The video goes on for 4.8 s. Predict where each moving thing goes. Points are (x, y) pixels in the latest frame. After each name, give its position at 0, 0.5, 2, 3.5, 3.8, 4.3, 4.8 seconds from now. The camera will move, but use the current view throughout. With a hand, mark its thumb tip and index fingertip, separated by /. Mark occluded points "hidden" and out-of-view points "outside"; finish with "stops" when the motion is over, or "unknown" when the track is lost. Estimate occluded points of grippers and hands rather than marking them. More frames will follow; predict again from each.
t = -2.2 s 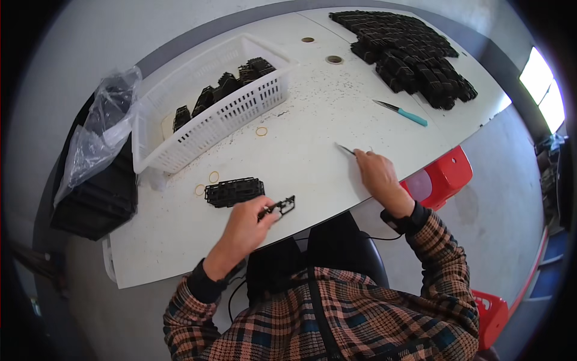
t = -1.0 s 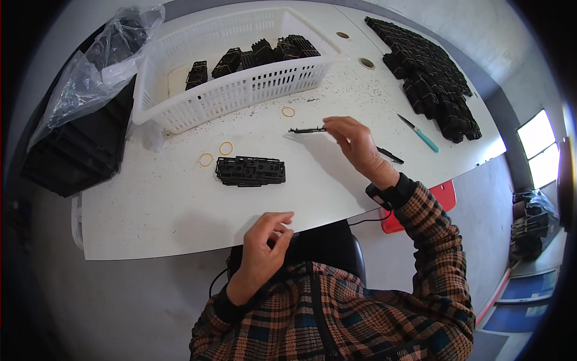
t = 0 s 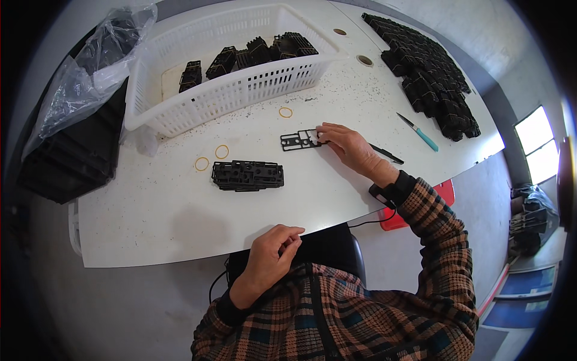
flat black plastic frame with cutouts: (248, 173) (248, 173) (246, 170) (314, 208) (314, 210) (315, 210) (330, 202)
left hand: (298, 241)/(303, 231) (299, 241)/(302, 230) (301, 239)/(302, 229) (313, 225)/(291, 189) (313, 226)/(291, 190) (314, 228)/(295, 193) (306, 222)/(285, 183)
right hand: (329, 146)/(322, 138) (325, 146)/(314, 122) (270, 185)/(264, 157) (335, 225)/(345, 179) (336, 225)/(345, 183) (340, 221)/(343, 192) (352, 216)/(354, 193)

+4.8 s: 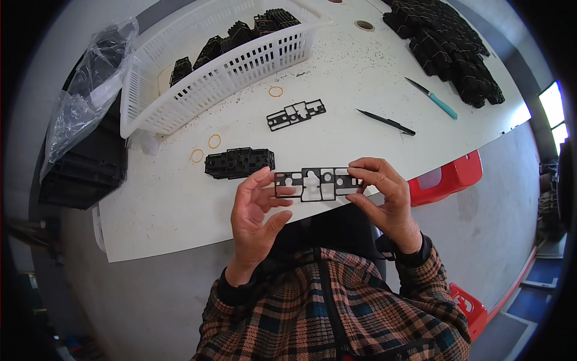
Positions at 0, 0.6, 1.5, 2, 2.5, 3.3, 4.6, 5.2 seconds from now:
flat black plastic frame with cutouts: (318, 184) (316, 191) (286, 175) (295, 171) (307, 183) (298, 179) (304, 176) (305, 175)
black craft knife: (388, 122) (388, 122) (382, 119) (345, 176) (350, 171) (350, 177) (336, 174) (334, 174)
left hand: (289, 208)/(267, 167) (330, 206)/(334, 201) (295, 158)/(285, 137) (302, 156)/(289, 134) (315, 185)/(312, 152) (298, 185)/(287, 186) (302, 185)/(292, 186) (302, 184)/(292, 187)
right hand: (348, 199)/(347, 173) (349, 182)/(337, 157) (392, 126)/(394, 122) (335, 192)/(327, 195) (343, 188)/(341, 201) (361, 188)/(354, 170) (355, 197)/(338, 167) (354, 196)/(335, 166)

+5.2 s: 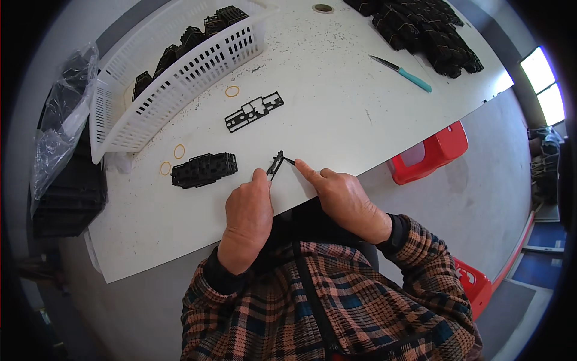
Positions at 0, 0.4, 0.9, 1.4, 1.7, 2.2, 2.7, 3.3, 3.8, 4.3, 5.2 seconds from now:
flat black plastic frame with cutouts: (270, 172) (271, 172) (271, 172) (269, 171) (269, 172) (270, 172) (270, 172) (268, 170) (270, 171) (255, 178) (267, 162)
black craft knife: (301, 167) (300, 166) (300, 167) (298, 166) (299, 166) (297, 168) (298, 167) (295, 166) (294, 166) (298, 176) (290, 190)
left hand: (269, 183)/(259, 187) (268, 181)/(259, 185) (268, 182)/(260, 187) (267, 182)/(258, 186) (266, 182)/(258, 185) (264, 184)/(260, 187) (267, 183)/(259, 187) (261, 184)/(258, 184) (267, 181)/(258, 185) (254, 180)/(254, 174) (273, 156)/(270, 155)
right hand: (325, 187)/(300, 159) (321, 187)/(301, 157) (323, 186)/(300, 160) (321, 185)/(295, 159) (322, 186)/(296, 160) (321, 187)/(295, 160) (321, 189)/(295, 160) (315, 183)/(294, 157) (314, 183)/(294, 159) (313, 190)/(296, 168) (307, 210)/(287, 183)

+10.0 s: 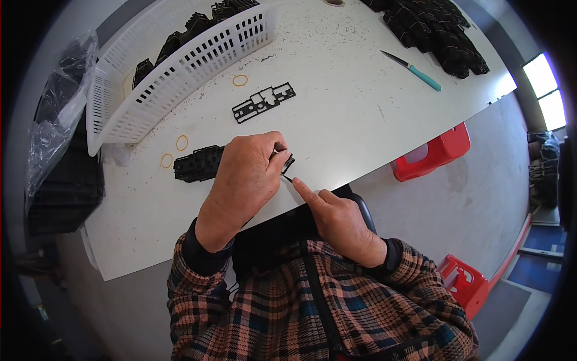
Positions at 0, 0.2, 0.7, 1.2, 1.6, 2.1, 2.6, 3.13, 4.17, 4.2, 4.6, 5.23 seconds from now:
flat black plastic frame with cutouts: (279, 157) (280, 158) (280, 158) (278, 159) (274, 158) (270, 164) (265, 176) (272, 179) (256, 159) (256, 158) (266, 158) (266, 161)
black craft knife: (299, 186) (300, 187) (299, 186) (298, 185) (297, 184) (306, 184) (329, 165) (323, 156) (312, 183) (309, 187) (293, 184) (289, 187)
left hand: (285, 154)/(280, 154) (287, 154)/(282, 154) (286, 154)/(282, 154) (285, 155)/(280, 156) (280, 154)/(276, 155) (274, 160)/(272, 157) (260, 166)/(262, 164) (268, 175)/(242, 142) (250, 158)/(250, 161) (252, 158)/(251, 161) (267, 158)/(259, 157) (266, 162)/(260, 163)
right hand: (319, 208)/(298, 181) (320, 207)/(300, 181) (318, 208)/(297, 180) (319, 206)/(297, 179) (319, 208)/(295, 179) (319, 201)/(305, 175) (322, 183)/(317, 172) (312, 176)/(310, 186) (324, 194)/(315, 168) (323, 198)/(314, 171) (312, 206)/(294, 178) (309, 210)/(288, 182)

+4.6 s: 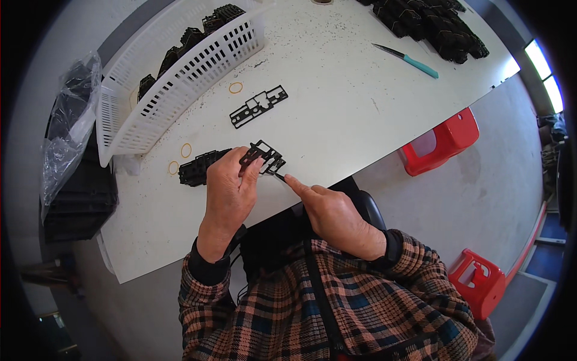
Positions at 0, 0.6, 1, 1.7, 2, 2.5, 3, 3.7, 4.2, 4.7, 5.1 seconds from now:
flat black plastic frame with cutouts: (261, 159) (261, 162) (260, 165) (260, 167) (260, 167) (261, 169) (248, 165) (265, 176) (263, 177) (266, 174) (263, 181)
black craft knife: (291, 183) (289, 187) (294, 186) (291, 186) (293, 186) (296, 184) (313, 189) (313, 159) (312, 160) (310, 162) (305, 164)
left hand: (261, 159)/(254, 159) (261, 163)/(256, 164) (259, 164)/(252, 169) (257, 166)/(248, 176) (257, 167)/(250, 176) (260, 171)/(256, 173) (240, 167)/(244, 169) (242, 174)/(251, 173) (289, 188)/(291, 185) (285, 188)/(284, 186) (256, 182)/(259, 175)
right hand: (311, 204)/(291, 176) (310, 208)/(287, 181) (311, 206)/(291, 178) (314, 210)/(287, 181) (314, 207)/(292, 178) (317, 206)/(296, 177) (318, 199)/(310, 173) (304, 179)/(300, 184) (303, 179)/(297, 182) (304, 180)/(298, 188) (303, 182)/(297, 188)

